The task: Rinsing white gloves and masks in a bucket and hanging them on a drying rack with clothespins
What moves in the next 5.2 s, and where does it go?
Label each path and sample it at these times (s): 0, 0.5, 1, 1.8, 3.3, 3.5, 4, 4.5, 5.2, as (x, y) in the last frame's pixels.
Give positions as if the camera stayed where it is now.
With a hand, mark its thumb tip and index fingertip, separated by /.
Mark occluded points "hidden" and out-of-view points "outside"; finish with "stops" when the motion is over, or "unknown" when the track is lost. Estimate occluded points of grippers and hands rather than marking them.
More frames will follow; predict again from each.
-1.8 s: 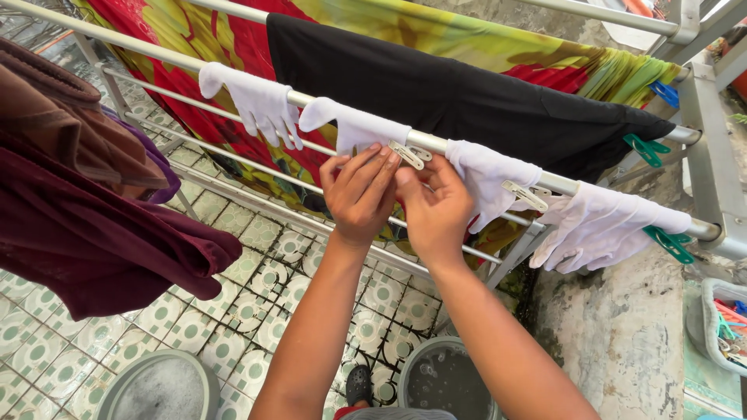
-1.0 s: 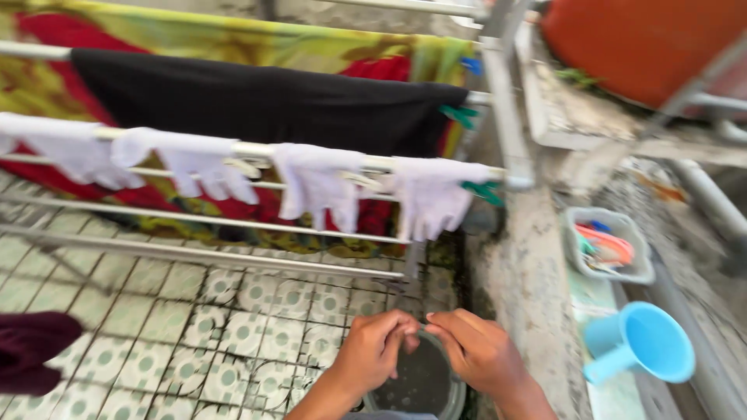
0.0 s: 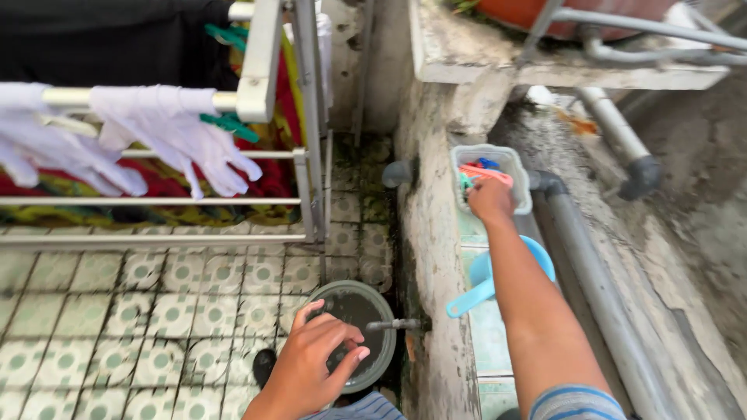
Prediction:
mint green clothespin: (466, 182) (354, 252) (333, 326) (361, 329) (316, 334) (321, 349) (213, 352) outside outside
left hand: (364, 348)/(359, 346) (337, 274)/(336, 248) (331, 331)/(334, 321) (362, 342)/(361, 328) (324, 340)/(318, 334) (300, 352)/(292, 334) (94, 358)/(89, 351) outside outside
right hand: (469, 189)/(470, 193) (370, 255)/(367, 257) (398, 348)/(414, 336) (393, 351)/(386, 357) (337, 340)/(338, 337) (336, 342)/(344, 343) (235, 348)/(244, 328) outside outside

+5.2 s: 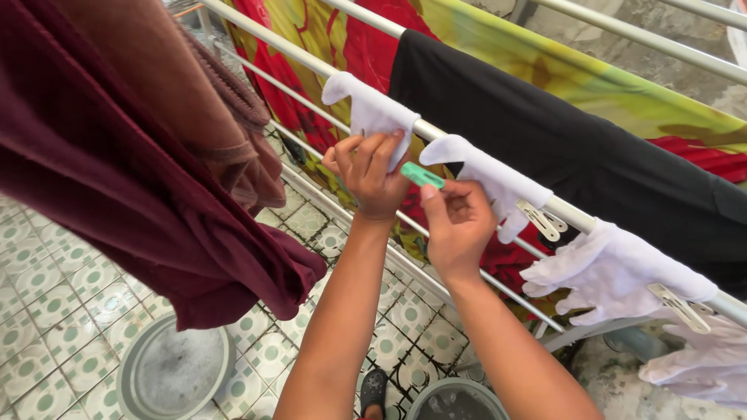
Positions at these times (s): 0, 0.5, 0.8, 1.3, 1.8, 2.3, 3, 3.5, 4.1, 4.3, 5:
mint green clothespin: (421, 176) (416, 140) (409, 137) (417, 136) (417, 136) (417, 136) hidden hidden hidden hidden hidden
left hand: (414, 141)/(402, 137) (408, 142)/(405, 145) (408, 147)/(406, 149) (414, 164)/(405, 144) (492, 389)/(487, 391) outside outside outside outside outside outside
right hand: (429, 188)/(438, 187) (431, 156)/(434, 163) (422, 145)/(423, 155) (407, 175)/(423, 158) outside/(450, 415) outside outside outside outside outside outside

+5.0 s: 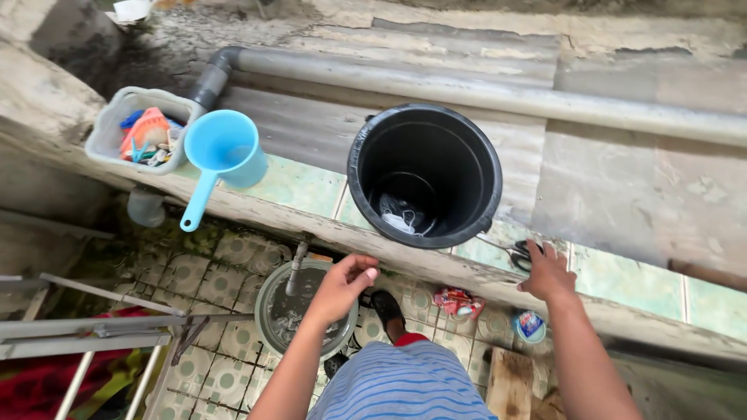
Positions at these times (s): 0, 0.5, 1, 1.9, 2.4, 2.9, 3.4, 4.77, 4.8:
black-handled scissors: (517, 252) (521, 259) (366, 268) (322, 186) stops
black plastic bucket: (424, 176) (424, 176) (424, 176) (424, 176) (432, 172) (284, 140) (156, 289) (288, 307) (288, 308)
white face mask: (399, 220) (399, 220) (399, 220) (399, 220) (399, 220) (399, 220) (399, 220) (305, 299) (306, 296)
left hand: (374, 274)/(377, 264) (361, 296)/(363, 284) (342, 313)/(343, 304) (332, 320)/(331, 310) (369, 300)/(372, 287) (316, 329)/(304, 304) outside (288, 367)/(279, 372) (288, 370)/(279, 374)
right hand: (519, 289)/(528, 242) (508, 281)/(535, 259) (369, 296)/(377, 274) (377, 247)/(375, 250) (484, 171)/(499, 165) (360, 194)/(379, 204) (232, 249)/(246, 241) (295, 288)/(287, 291) (295, 285)/(288, 292)

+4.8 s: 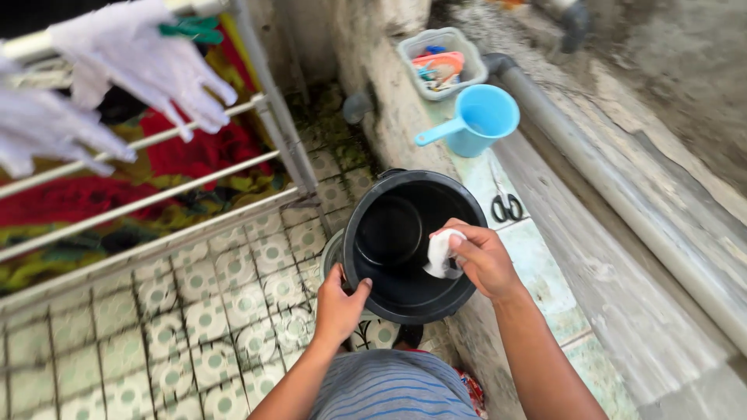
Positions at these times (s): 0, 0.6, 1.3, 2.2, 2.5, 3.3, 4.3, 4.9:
black plastic bucket: (414, 246) (498, 276) (625, 258) (572, 395) stops
white face mask: (442, 252) (541, 228) (597, 261) (376, 309) (334, 356) (335, 356) (306, 357) (310, 342)
left hand: (369, 280)/(360, 276) (418, 293)/(410, 290) (530, 259)/(505, 261) (346, 343)/(335, 341) (292, 394)/(281, 389) outside/(269, 417) (204, 408)/(231, 399) (283, 384)/(261, 363)
right hand: (450, 238)/(436, 237) (574, 225)/(580, 208) (645, 268)/(660, 256) (402, 317)/(399, 311) (343, 394)/(327, 364) (290, 376)/(297, 361) (335, 360)/(351, 375) (300, 347)/(302, 352)

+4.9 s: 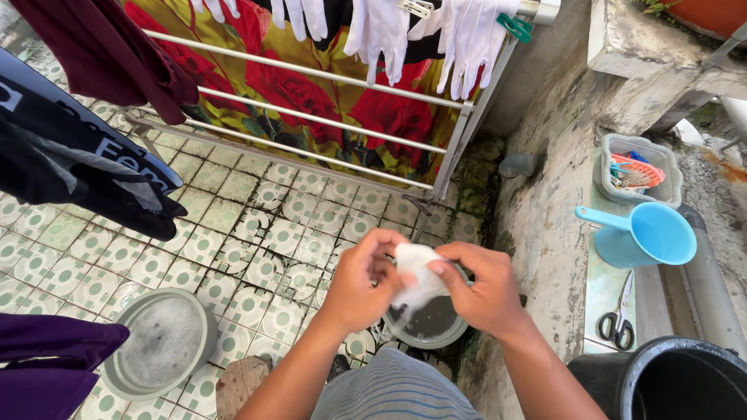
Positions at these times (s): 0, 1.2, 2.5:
white face mask: (418, 274) hidden (318, 206)
left hand: (416, 271)/(406, 252) (352, 302)/(339, 274) (287, 417)/(278, 409)
right hand: (438, 261)/(432, 267) (343, 305)/(314, 267) (290, 106)/(312, 104)

